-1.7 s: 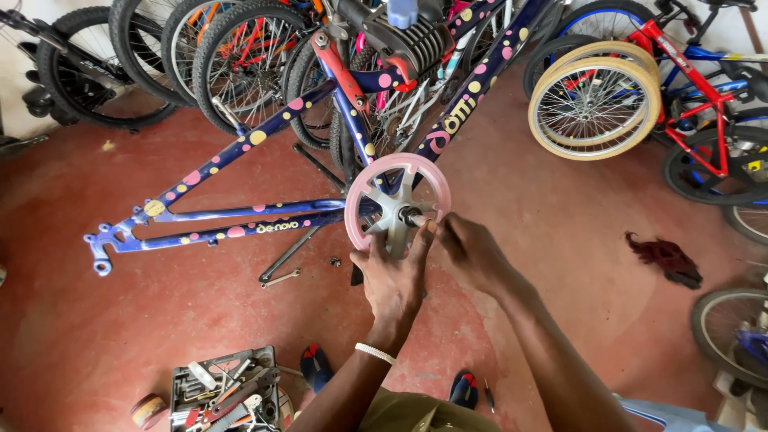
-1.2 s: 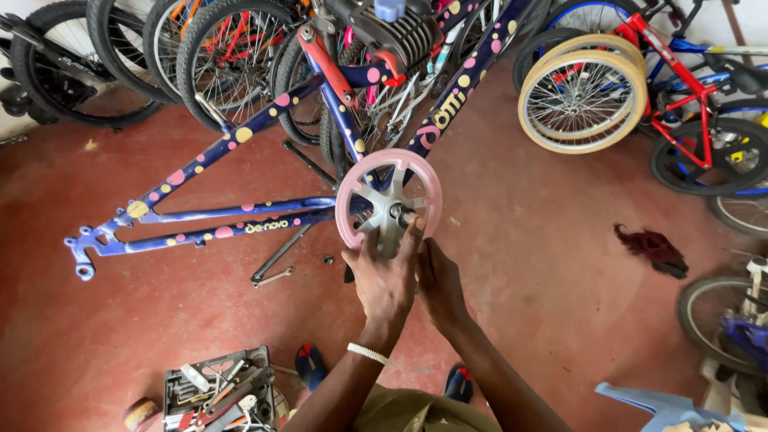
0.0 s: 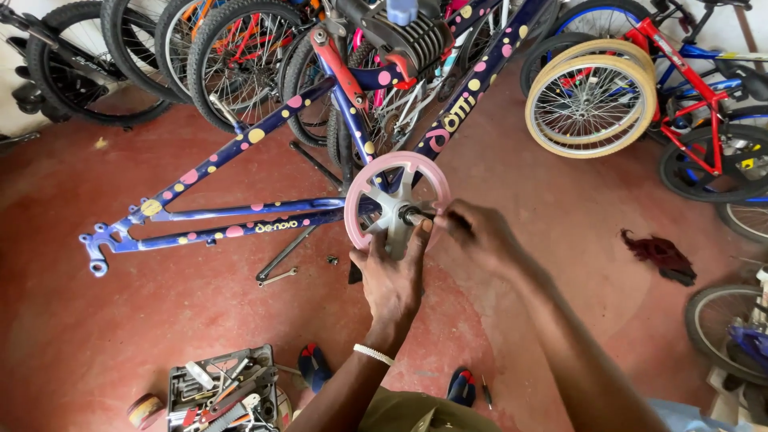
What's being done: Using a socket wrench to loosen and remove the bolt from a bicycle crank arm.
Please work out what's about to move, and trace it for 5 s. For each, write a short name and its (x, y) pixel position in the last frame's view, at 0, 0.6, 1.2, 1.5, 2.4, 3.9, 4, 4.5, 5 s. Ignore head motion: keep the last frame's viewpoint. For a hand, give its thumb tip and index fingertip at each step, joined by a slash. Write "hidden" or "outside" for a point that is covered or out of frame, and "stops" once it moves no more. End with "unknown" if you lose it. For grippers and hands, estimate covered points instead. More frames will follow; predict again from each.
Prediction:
black-handled socket wrench: (437, 218) (429, 242) (437, 222) (436, 216) (441, 222) (423, 244) (429, 240) (437, 205) (420, 241)
right hand: (442, 223)/(443, 223) (432, 249)/(424, 264) (444, 225)/(446, 226) (442, 217)/(443, 212) (442, 227)/(447, 216) (424, 252)/(414, 269) (437, 249)/(430, 260) (444, 211)/(443, 201) (411, 270)/(405, 275)

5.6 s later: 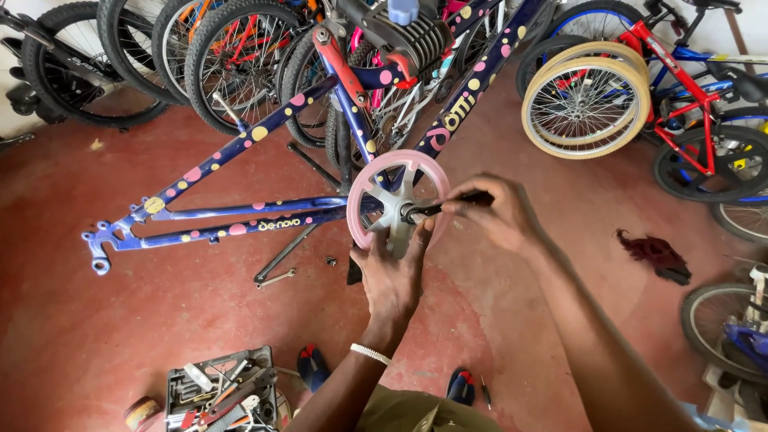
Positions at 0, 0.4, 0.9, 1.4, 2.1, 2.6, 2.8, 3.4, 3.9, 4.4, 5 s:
black-handled socket wrench: (444, 205) (427, 188) (424, 239) (430, 237) (429, 240) (434, 177) (430, 177) (436, 183) (432, 181) (452, 203) (437, 177)
left hand: (434, 221)/(398, 232) (431, 219)/(396, 232) (432, 222)/(394, 235) (442, 229)/(402, 230) (441, 232)/(399, 237) (440, 231)/(398, 242) (438, 231)/(387, 237) (441, 227)/(406, 238) (446, 221)/(417, 247) (445, 222)/(408, 240) (444, 223)/(416, 248)
right hand: (445, 209)/(448, 200) (427, 187)/(430, 174) (433, 258)/(430, 266) (426, 253)/(412, 269) (435, 251)/(428, 261) (436, 177)/(435, 152) (432, 174)/(435, 151) (437, 178)/(442, 155) (428, 171)/(436, 154) (462, 192)/(469, 190) (430, 164)/(436, 146)

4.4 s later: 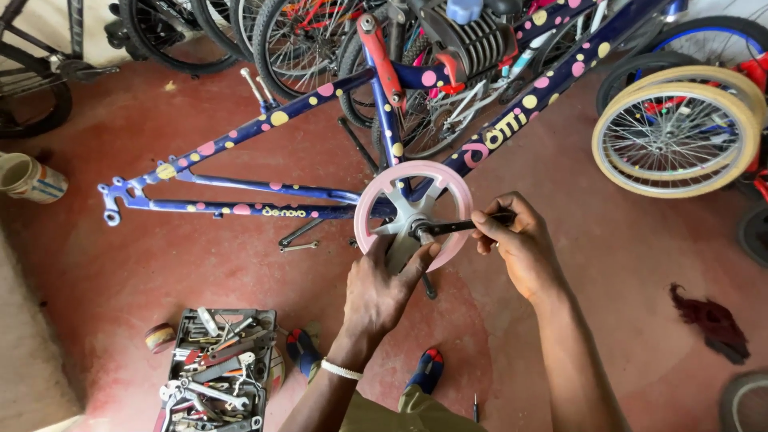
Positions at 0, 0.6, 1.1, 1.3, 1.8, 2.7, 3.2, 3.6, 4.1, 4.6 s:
black-handled socket wrench: (462, 224) (447, 194) (455, 227) (446, 258) (438, 262) (418, 262) (413, 256) (406, 254) (405, 256) (388, 250)
left hand: (439, 246)/(404, 252) (438, 247)/(409, 263) (437, 248)/(409, 264) (432, 253)/(408, 265) (434, 255)/(408, 261) (423, 251)/(408, 252) (395, 259)/(404, 240) (386, 286)/(386, 248) (369, 283)/(380, 259) (362, 285)/(365, 262)
right hand: (474, 215)/(485, 214) (440, 179)/(455, 160) (481, 210)/(494, 226) (465, 267)/(462, 279) (436, 273)/(430, 285) (406, 294)/(407, 271) (401, 255)/(404, 287) (393, 252)/(399, 297) (391, 258)/(411, 282) (387, 242)/(394, 283)

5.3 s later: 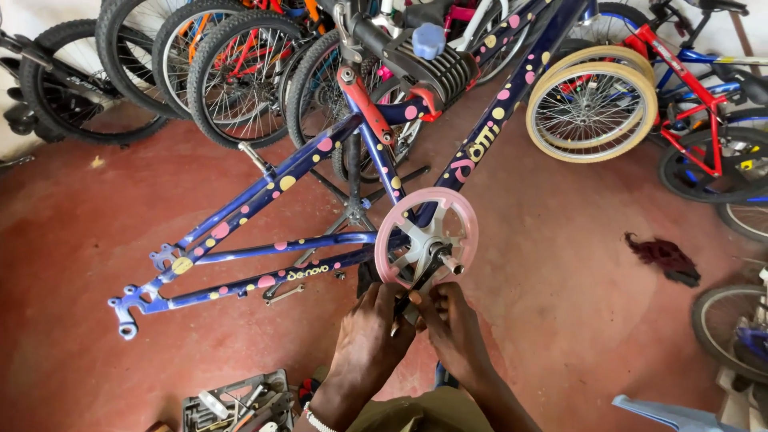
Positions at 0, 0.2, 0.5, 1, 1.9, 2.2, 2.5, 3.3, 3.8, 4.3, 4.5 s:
black-handled socket wrench: (420, 282) (409, 270) (408, 235) (431, 236) (464, 237) (457, 250) (454, 259) (457, 255) (455, 249) (447, 229) (442, 227)
left hand: (407, 319)/(398, 290) (384, 308)/(388, 278) (380, 224)/(387, 202) (482, 201)/(495, 188) (420, 279)/(406, 289) (409, 284)/(391, 283) (411, 283)/(384, 290) (417, 275)/(399, 287) (414, 272)/(407, 297) (424, 265)/(407, 283) (422, 263)/(404, 285)
right hand: (415, 301)/(425, 301) (414, 300)/(415, 302) (412, 296)/(413, 299) (406, 296)/(405, 290) (449, 253)/(460, 234) (448, 249)/(464, 239) (450, 252)/(467, 253) (449, 258)/(456, 264) (449, 253)/(458, 243) (448, 246)/(453, 209) (451, 229)/(400, 170)

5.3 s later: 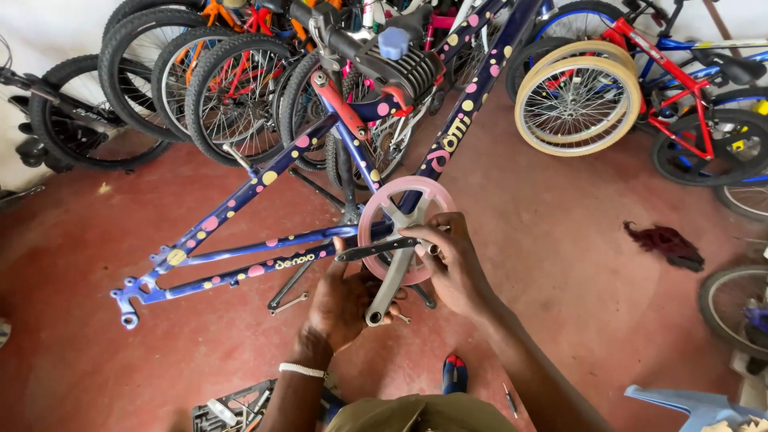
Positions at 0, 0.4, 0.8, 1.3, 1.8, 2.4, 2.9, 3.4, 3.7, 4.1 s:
black-handled socket wrench: (384, 247) (388, 268) (422, 249) (444, 225) (434, 199) (384, 236) (401, 255) (432, 254) (450, 254) (439, 239)
left hand: (330, 237)/(392, 275) (363, 285)/(386, 269) (389, 277)/(401, 286) (432, 260)/(401, 234) (422, 244)/(414, 223) (388, 260)/(388, 244) (394, 270)/(389, 267) (428, 280)/(428, 274) (411, 274)/(392, 264) (408, 272)/(385, 272)
right hand: (420, 247)/(401, 232) (394, 262)/(424, 228) (412, 266)/(421, 239) (449, 234)/(443, 222) (437, 208)/(475, 174) (421, 244)/(402, 228) (417, 249)/(432, 209) (432, 248)/(427, 240) (448, 238)/(443, 232) (442, 241)/(435, 231)

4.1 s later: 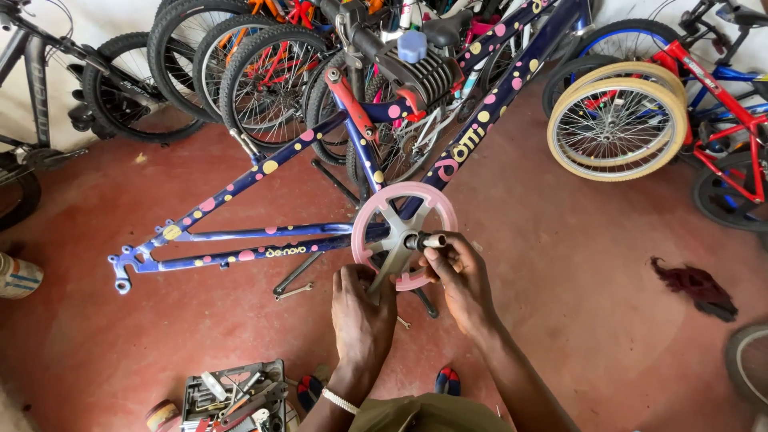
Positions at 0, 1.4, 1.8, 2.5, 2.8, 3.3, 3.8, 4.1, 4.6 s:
black-handled socket wrench: (428, 252) (454, 278) (434, 258) (439, 244) (440, 244) (444, 242) (435, 243) (436, 241) (432, 225)
left hand: (392, 280)/(371, 276) (408, 254)/(401, 262) (398, 252)/(391, 271) (436, 256)/(381, 253) (428, 250)/(382, 258) (421, 246)/(389, 266) (423, 251)/(386, 262) (425, 249)/(388, 261) (424, 244)/(389, 265)
right hand: (430, 255)/(426, 243) (433, 262)/(428, 255) (414, 254)/(418, 221) (408, 248)/(402, 216) (411, 241)/(402, 227) (418, 247)/(406, 231) (420, 250)/(400, 218) (417, 255)/(408, 225) (424, 244)/(403, 227)

